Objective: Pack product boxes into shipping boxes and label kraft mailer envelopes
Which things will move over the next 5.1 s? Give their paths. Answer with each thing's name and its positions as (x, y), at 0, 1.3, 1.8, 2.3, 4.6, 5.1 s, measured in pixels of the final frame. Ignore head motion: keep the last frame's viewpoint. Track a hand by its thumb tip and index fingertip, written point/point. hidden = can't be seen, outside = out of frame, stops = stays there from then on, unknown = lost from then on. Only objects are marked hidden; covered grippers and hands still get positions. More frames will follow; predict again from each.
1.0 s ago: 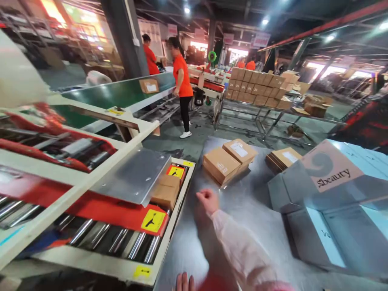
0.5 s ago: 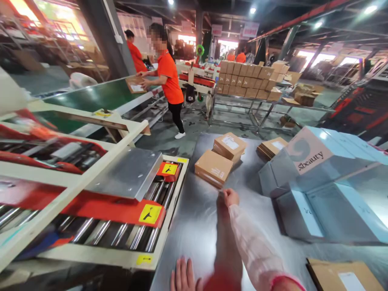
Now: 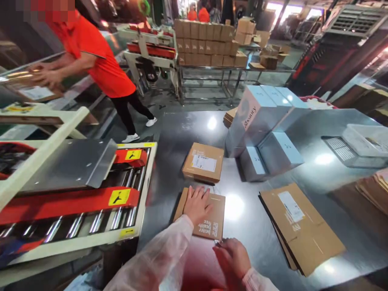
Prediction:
brown shipping box with white print and label: (201, 214) (205, 272) (209, 271) (210, 268) (196, 284) (182, 270)
right hand: (219, 246)/(218, 250) (213, 248)/(217, 236) (222, 237)/(218, 236) (212, 225)/(221, 230) (237, 203)/(240, 206) (226, 242)/(226, 251)

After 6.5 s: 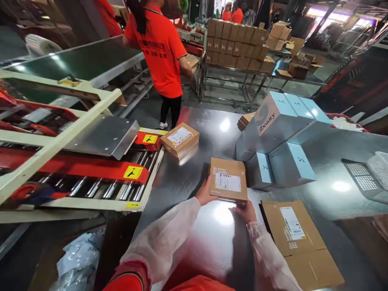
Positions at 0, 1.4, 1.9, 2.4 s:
brown shipping box with white print and label: (228, 180) (203, 214) (205, 207) hidden
left hand: (219, 202)/(213, 174) (189, 210)/(182, 199) (189, 191)/(191, 181) (171, 164)/(167, 156)
right hand: (233, 207)/(238, 200) (221, 220)/(228, 209) (223, 208)/(221, 197) unknown

